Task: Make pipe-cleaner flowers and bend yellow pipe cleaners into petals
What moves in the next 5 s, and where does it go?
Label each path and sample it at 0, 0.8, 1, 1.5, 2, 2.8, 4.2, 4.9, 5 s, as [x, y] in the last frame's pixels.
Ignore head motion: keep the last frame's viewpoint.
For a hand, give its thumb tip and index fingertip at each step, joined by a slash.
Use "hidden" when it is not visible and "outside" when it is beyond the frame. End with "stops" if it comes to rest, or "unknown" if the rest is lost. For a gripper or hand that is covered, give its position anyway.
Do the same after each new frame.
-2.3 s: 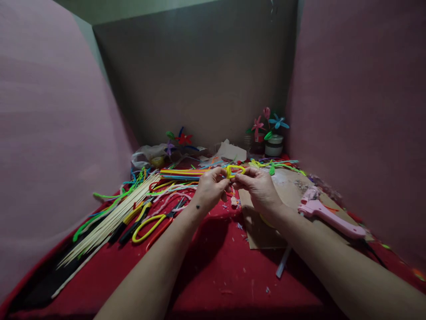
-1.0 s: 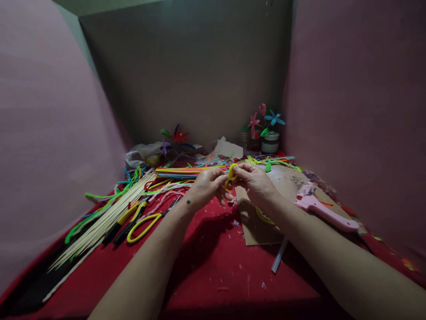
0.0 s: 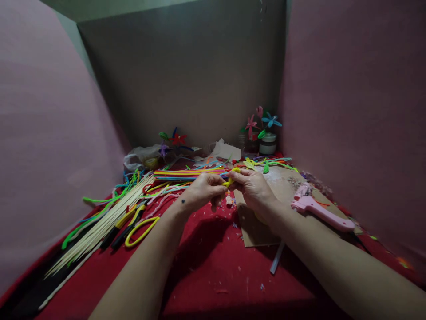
yellow pipe cleaner: [231, 178] [225, 180] [223, 188] [223, 184] [224, 196] [225, 193] [222, 191] [222, 185] [222, 188]
left hand: [231, 190]/[226, 194] [220, 175]/[219, 175] [224, 181]/[223, 183] [224, 177]/[223, 178] [218, 187]/[220, 191] [223, 186]/[217, 194] [223, 183]/[220, 188] stops
right hand: [229, 173]/[231, 176] [220, 182]/[223, 190] [216, 191]/[223, 199] [219, 189]/[223, 198] [221, 194]/[224, 204] [223, 195]/[216, 199] [219, 195]/[223, 197] [219, 191]/[220, 192] [219, 192]/[221, 193]

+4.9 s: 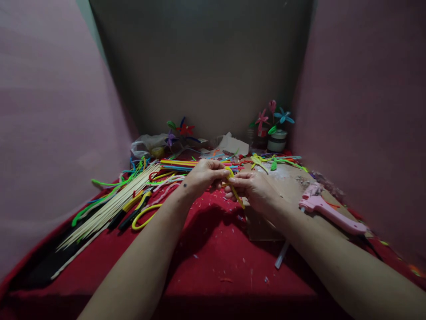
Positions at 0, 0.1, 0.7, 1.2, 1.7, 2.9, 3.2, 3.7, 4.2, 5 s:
yellow pipe cleaner: [231, 177] [231, 179] [230, 181] [230, 177] [231, 184] [246, 164] [242, 166] [240, 167] [239, 165] [236, 170]
left hand: [233, 174]/[228, 179] [233, 173]/[228, 178] [234, 172]/[229, 177] [236, 167]/[229, 174] [234, 174]/[228, 180] [220, 157]/[218, 158] [244, 173]/[238, 173] [243, 174]/[237, 169] [239, 170]/[236, 166] [239, 172]/[235, 176]
right hand: [228, 182]/[228, 184] [227, 183]/[229, 185] [227, 183]/[231, 186] [229, 184]/[232, 187] [228, 184]/[231, 189] [242, 165]/[250, 174] [242, 168]/[247, 173] [240, 171]/[245, 176] [238, 169]/[241, 174] [233, 174]/[235, 179]

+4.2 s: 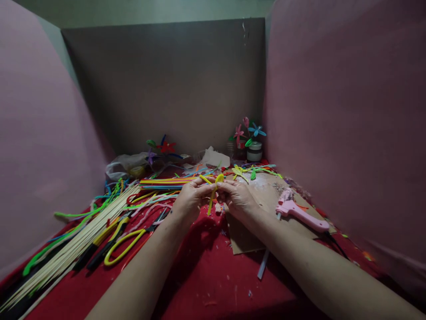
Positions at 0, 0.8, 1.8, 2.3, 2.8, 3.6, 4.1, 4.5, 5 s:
yellow pipe cleaner: [218, 180] [215, 186] [215, 187] [213, 187] [214, 189] [212, 189] [217, 184] [216, 188] [217, 188]
left hand: [218, 186]/[216, 182] [218, 188]/[215, 192] [220, 187]/[215, 195] [219, 187]/[214, 197] [218, 191]/[211, 197] [219, 189]/[213, 202] [219, 193]/[216, 196] stops
right hand: [217, 185]/[221, 189] [213, 190]/[216, 194] [213, 193]/[215, 194] [212, 191]/[215, 193] [213, 194]/[215, 193] [208, 192]/[211, 193] [215, 186]/[220, 190] [219, 182]/[222, 192] [220, 181]/[222, 185]

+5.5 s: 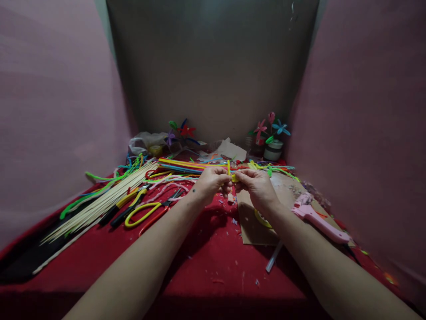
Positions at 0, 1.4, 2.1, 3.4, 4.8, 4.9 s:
yellow pipe cleaner: [233, 177] [236, 174] [241, 173] [244, 173] [243, 177] [243, 177]
left hand: [234, 181]/[231, 181] [235, 180]/[234, 178] [235, 179]/[237, 179] [234, 178]/[236, 183] [240, 185]/[237, 192] [240, 185]/[237, 191]
right hand: [236, 173]/[236, 177] [237, 174]/[238, 177] [237, 178]/[240, 180] [238, 178]/[239, 181] [246, 165]/[242, 169] [247, 164]/[242, 169]

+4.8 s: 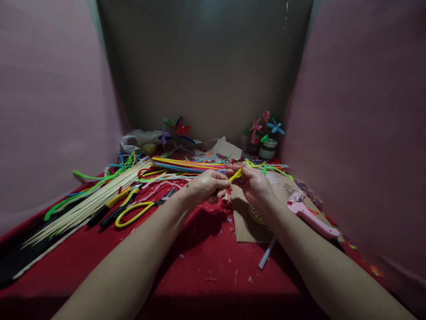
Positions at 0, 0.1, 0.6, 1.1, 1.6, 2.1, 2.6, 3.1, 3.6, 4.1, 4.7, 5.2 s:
yellow pipe cleaner: [236, 175] [236, 175] [239, 170] [236, 172] [260, 175] stops
yellow pipe cleaner: hidden hidden hidden hidden hidden hidden hidden [208, 167] [258, 143] [203, 141] [212, 158] [223, 173]
left hand: [234, 184]/[231, 190] [234, 183]/[231, 189] [231, 181]/[227, 186] [230, 182]/[225, 189] [242, 176]/[237, 183] [201, 169]/[201, 167] [197, 171]/[199, 168] [201, 171]/[203, 172] [201, 171]/[204, 169] [208, 140]/[207, 144] [219, 161]/[218, 163] [226, 169]/[221, 174]
right hand: [241, 163]/[236, 168] [241, 163]/[236, 167] [247, 157]/[238, 163] [243, 169]/[234, 177] [210, 220]/[206, 223] [212, 212]/[211, 220] [221, 165]/[217, 168] [226, 165]/[226, 168] [297, 138]/[295, 140] [247, 165]/[241, 167] [223, 161]/[222, 168] [222, 174]/[224, 179]

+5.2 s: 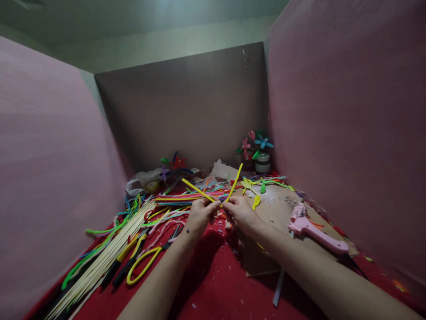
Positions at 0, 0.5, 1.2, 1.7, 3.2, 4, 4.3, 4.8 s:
yellow pipe cleaner: [221, 204] [219, 203] [215, 194] [209, 193] [211, 199] [214, 199] [216, 202] [219, 206]
left hand: [223, 201]/[220, 205] [225, 201]/[221, 212] [225, 203]/[223, 211] [219, 199]/[217, 205] [220, 200]/[214, 206] [222, 202]/[217, 211] [219, 205]/[223, 206] [220, 210]/[218, 216]
right hand: [221, 204]/[224, 209] [223, 218]/[222, 226] [218, 221]/[217, 226] [218, 208]/[221, 210] [218, 212]/[218, 214] [220, 210]/[224, 214] [222, 210]/[224, 214] [221, 215]/[222, 219]

